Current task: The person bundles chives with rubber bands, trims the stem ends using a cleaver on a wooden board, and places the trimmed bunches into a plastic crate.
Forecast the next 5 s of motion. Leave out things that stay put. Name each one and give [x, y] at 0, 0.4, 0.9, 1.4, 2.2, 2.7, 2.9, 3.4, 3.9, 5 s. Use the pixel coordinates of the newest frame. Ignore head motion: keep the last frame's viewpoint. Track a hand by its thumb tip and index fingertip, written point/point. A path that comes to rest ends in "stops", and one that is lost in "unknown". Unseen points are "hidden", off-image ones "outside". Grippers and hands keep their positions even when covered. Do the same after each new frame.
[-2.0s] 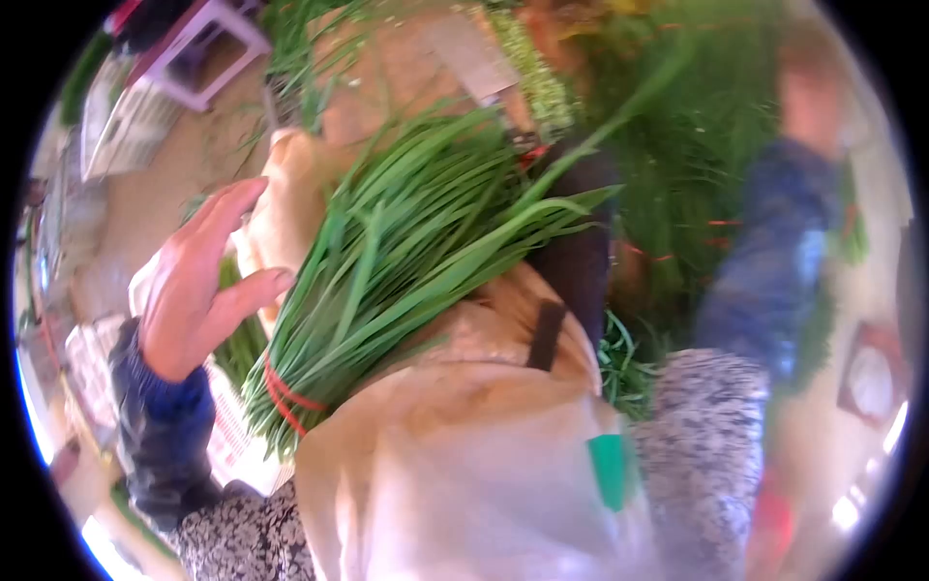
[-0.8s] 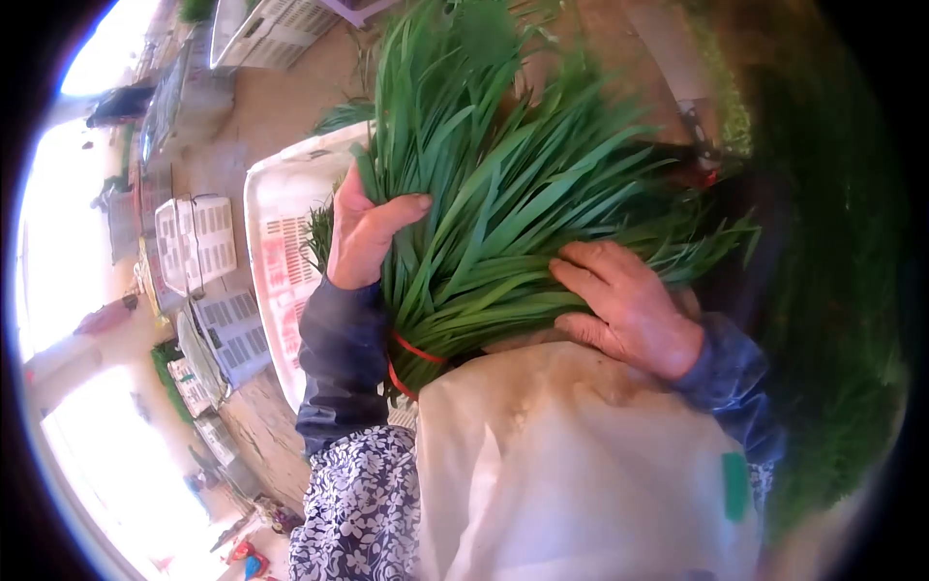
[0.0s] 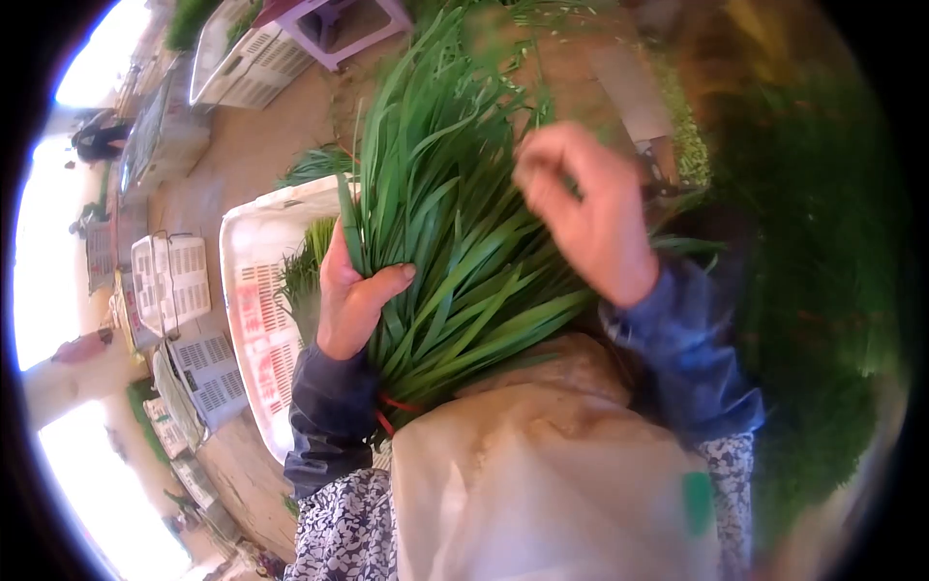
chive bunch with red tie: [457, 247] [465, 254] [483, 259] [478, 280] [468, 288] [464, 278] [471, 287] [490, 268] [537, 269] [468, 287]
single chive stalk: hidden hidden hidden hidden [519, 228] [545, 235] [567, 232] [712, 131] [776, 167] hidden
left hand: [408, 272]/[389, 196] [418, 272]/[385, 195] [442, 302]/[395, 207] [412, 348]/[362, 251] [412, 409]/[373, 304] [414, 410]/[376, 303] [416, 411]/[379, 304] [383, 383]/[371, 287] [392, 280]/[372, 172] [414, 298]/[400, 255]
right hand: [520, 186]/[531, 170] [552, 154]/[554, 168] [521, 229]/[529, 240] [504, 216]/[504, 225] [488, 275]/[472, 265] [476, 286]/[473, 284] [510, 271]/[505, 269] [799, 138]/[789, 130] [839, 161]/[829, 156] [509, 374]/[489, 321]

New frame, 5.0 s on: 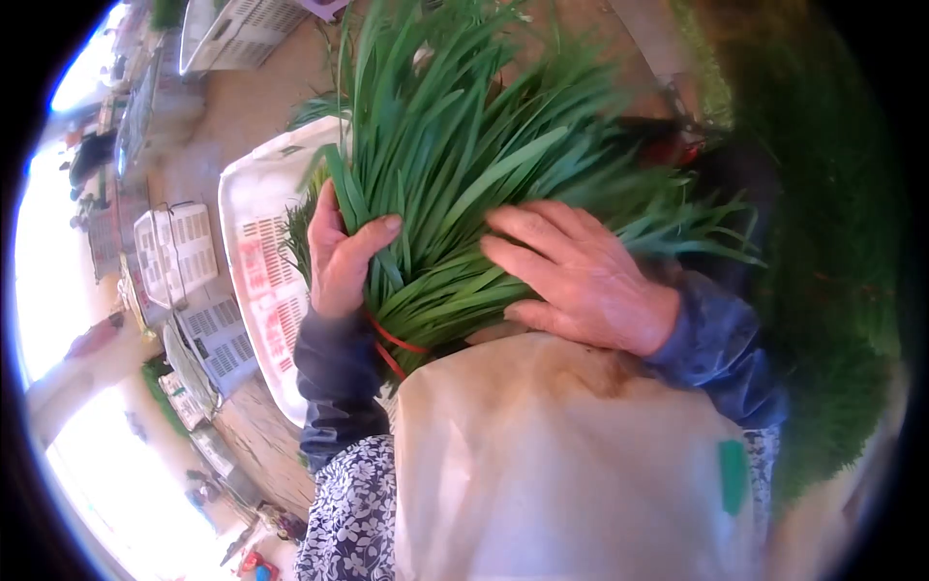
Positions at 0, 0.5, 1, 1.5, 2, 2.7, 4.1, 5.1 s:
chive bunch with red tie: [464, 196] [460, 188] [461, 188] [467, 190] [475, 191] [557, 195] [433, 301] [497, 290]
left hand: [394, 218]/[376, 167] [397, 228]/[348, 169] [411, 234]/[351, 170] [419, 230]/[355, 165] [423, 229]/[362, 163] [433, 345]/[437, 216] [367, 323]/[279, 195] [416, 352]/[306, 254]
right hand: [524, 314]/[495, 242] [543, 292]/[532, 233] [541, 148]/[545, 139] [534, 174]/[529, 153] [562, 136]/[558, 127] [796, 75]/[782, 69] [514, 339]/[473, 304] [353, 283]/[349, 292]

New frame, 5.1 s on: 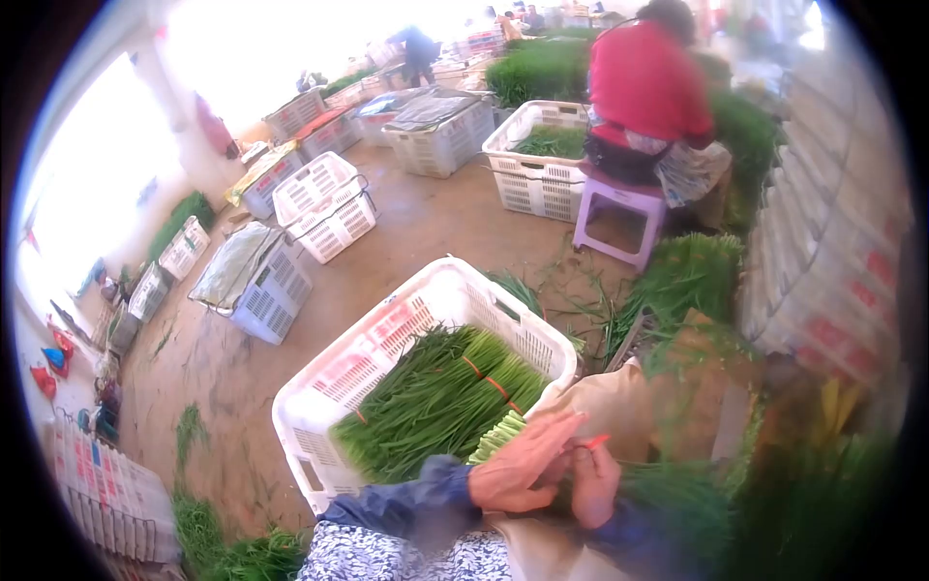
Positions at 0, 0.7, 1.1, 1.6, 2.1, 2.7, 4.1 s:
chive bunch with red tie: [624, 491] [617, 488] [617, 487] [614, 485] [565, 479] [645, 351] [670, 363]
left hand: [561, 493]/[570, 419] [546, 499]/[555, 478] [545, 497]/[553, 477] [542, 501]/[556, 483] [435, 444]/[440, 430] [534, 394]/[555, 337] [604, 272]/[638, 263]
right hand: [577, 449]/[561, 448] [543, 488]/[528, 473] [546, 480]/[528, 474] [557, 481]/[541, 485] [643, 458]/[622, 413] [642, 398]/[686, 325] [611, 489]/[614, 469]

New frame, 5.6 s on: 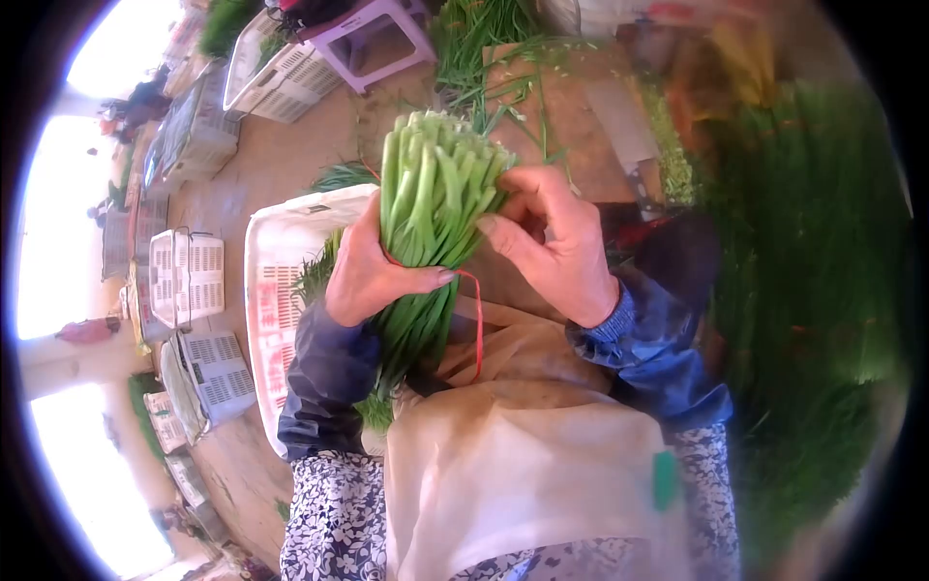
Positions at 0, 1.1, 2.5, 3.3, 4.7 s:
chive bunch with red tie: [428, 240] [514, 215] [511, 226] [436, 276] [303, 315]
left hand: [448, 274]/[419, 183] [505, 266]/[466, 179] [504, 269]/[472, 185] [371, 269]/[405, 246] [303, 336]/[280, 315]
right hand: [486, 221]/[503, 183] [544, 186]/[568, 157] [636, 158]/[643, 160] [573, 208]/[571, 196] [560, 159]/[552, 161]

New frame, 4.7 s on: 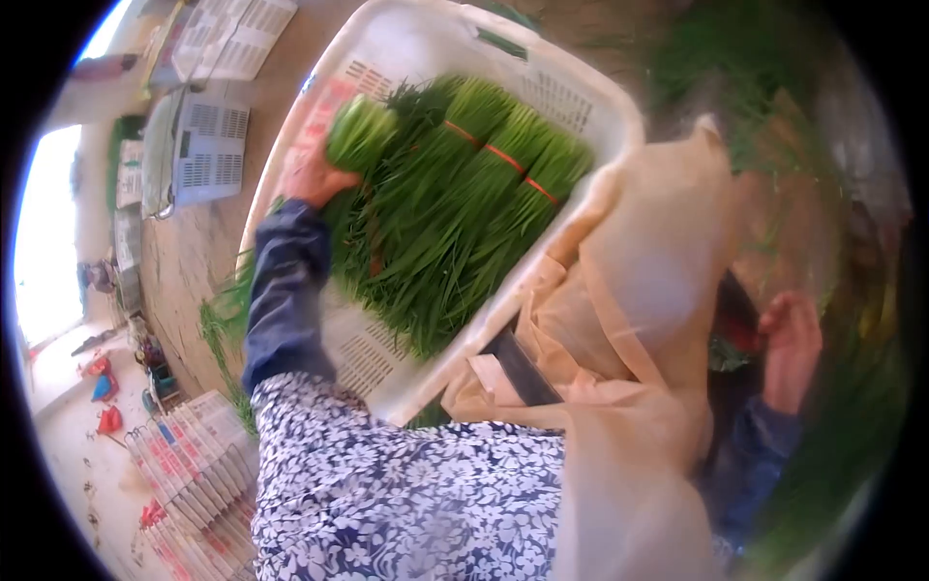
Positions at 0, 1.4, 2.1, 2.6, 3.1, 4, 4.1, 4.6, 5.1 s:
chive bunch with red tie: [356, 160] [396, 161] hidden hidden hidden hidden hidden hidden hidden
chive bunch with red tie: hidden hidden [735, 429] [742, 452] [796, 552] [801, 230] [786, 239] [813, 270] [806, 280]
steel cleaver: [820, 288] [820, 288] [820, 288] [820, 288] [820, 288] [849, 306] [858, 313] [758, 442] [760, 398]
left hand: [339, 187]/[321, 142] [466, 92]/[454, 69] [326, 94]/[326, 72] outside [799, 537]/[795, 579] [818, 285]/[852, 224] [808, 292]/[843, 232] [805, 293]/[855, 265] [807, 292]/[849, 260]
right hand: [795, 297]/[785, 283] [735, 501]/[735, 497] [702, 459]/[723, 467] [729, 479]/[728, 472] [796, 569]/[807, 547] [835, 340]/[839, 327] [849, 357]/[844, 348] [743, 446]/[731, 447] [740, 411]/[733, 416]

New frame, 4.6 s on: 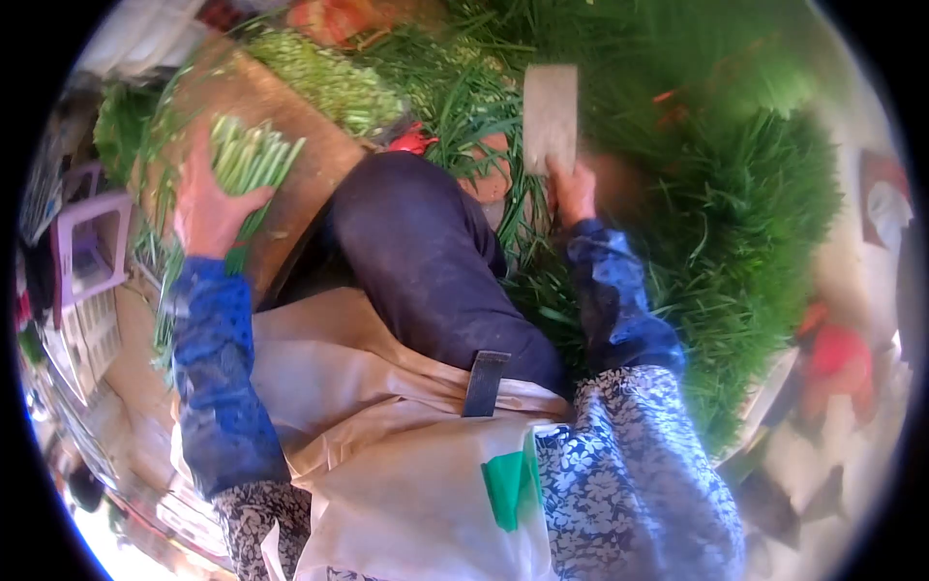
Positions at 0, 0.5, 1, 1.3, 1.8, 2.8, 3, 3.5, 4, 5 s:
chive bunch with red tie: [218, 218] [233, 217] [225, 225] [225, 214] [228, 227] [228, 216] [204, 251] [192, 277] [207, 283] [195, 270]
steel cleaver: [550, 123] [515, 96] [567, 159] [561, 157] [582, 129] [561, 150] [602, 40] [219, 127] [243, 111] [334, 73]
left hand: [259, 187]/[206, 118] [257, 185]/[209, 124] [249, 187]/[197, 128] [249, 187]/[203, 120] [243, 194]/[198, 138] [257, 201]/[208, 142] [281, 200]/[221, 133] [269, 183]/[223, 165] [270, 165]/[241, 152] [299, 176]/[248, 146]
right hand: [543, 159]/[545, 174] [522, 133]/[534, 138] [557, 194]/[559, 197] [559, 187]/[554, 198] [588, 146]/[592, 155] [565, 190]/[563, 193] [588, 111]/[584, 114] [271, 154]/[289, 139] [299, 150]/[321, 136] [396, 122]/[411, 116]

